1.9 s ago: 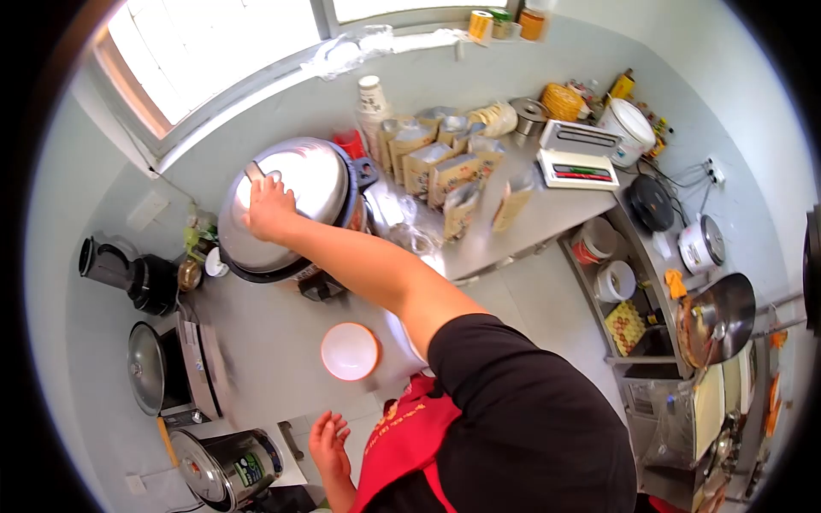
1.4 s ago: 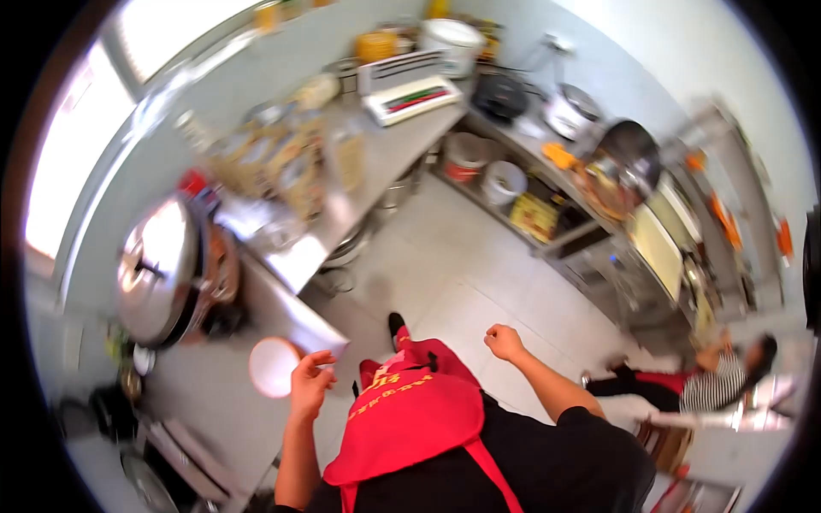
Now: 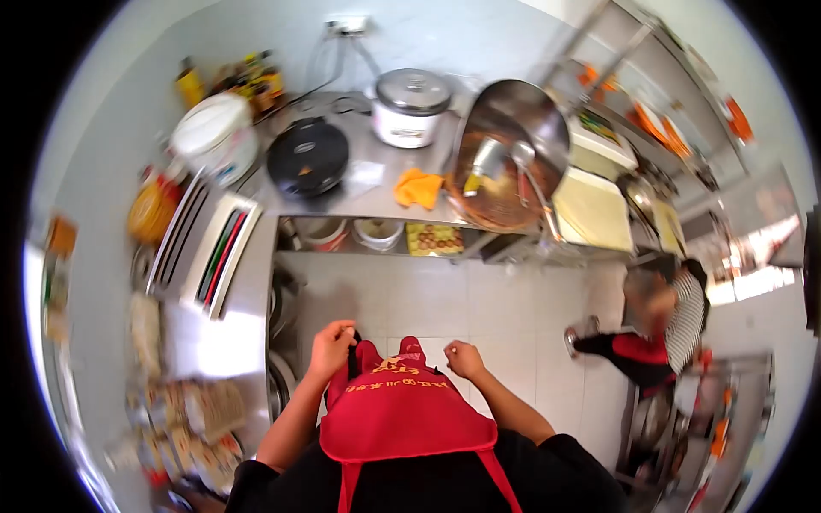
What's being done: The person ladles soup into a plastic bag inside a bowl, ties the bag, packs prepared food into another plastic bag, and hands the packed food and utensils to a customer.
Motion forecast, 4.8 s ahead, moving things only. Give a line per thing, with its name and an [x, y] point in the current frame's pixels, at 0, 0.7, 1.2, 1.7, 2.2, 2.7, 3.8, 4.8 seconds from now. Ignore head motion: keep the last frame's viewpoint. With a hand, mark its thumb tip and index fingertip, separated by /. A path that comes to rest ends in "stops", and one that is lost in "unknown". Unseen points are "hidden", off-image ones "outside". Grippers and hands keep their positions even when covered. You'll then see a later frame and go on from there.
left hand: [354, 332]/[356, 328] [406, 258]/[408, 253] [473, 231]/[472, 223] [489, 204]/[485, 187] [481, 198]/[476, 180] [503, 194]/[504, 176] [631, 311]/[637, 306] [643, 289]/[643, 286]
right hand: [448, 350]/[450, 352] [486, 335]/[486, 338] [535, 298]/[532, 300] [537, 318]/[534, 320] [555, 316]/[551, 320] [542, 357]/[540, 362] [582, 416]/[580, 416] [620, 374]/[618, 375]

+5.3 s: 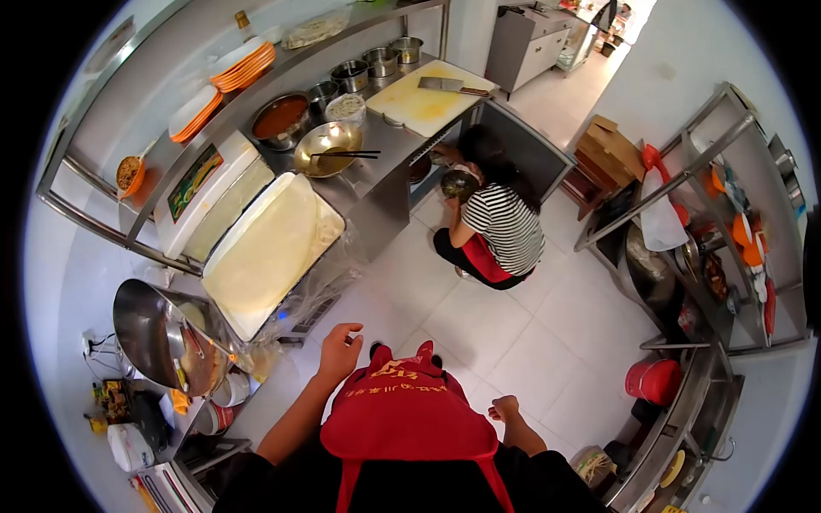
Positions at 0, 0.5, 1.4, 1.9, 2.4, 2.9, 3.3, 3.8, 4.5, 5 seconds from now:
left hand: [359, 338]/[358, 327] [337, 324]/[336, 315] [309, 307]/[310, 298] [271, 309]/[268, 300] [272, 326]/[268, 320] [211, 378]/[206, 376] [185, 382]/[180, 383] [200, 372]/[195, 372] [233, 380]/[219, 369] [344, 335]/[340, 323]
right hand: [493, 402]/[491, 407] [474, 351]/[471, 355] [435, 313]/[440, 317] [360, 201]/[372, 189] [346, 185]/[358, 170] [350, 182]/[363, 170] [328, 295]/[339, 291] [332, 361]/[343, 360] [415, 390]/[423, 398] [501, 375]/[503, 380]

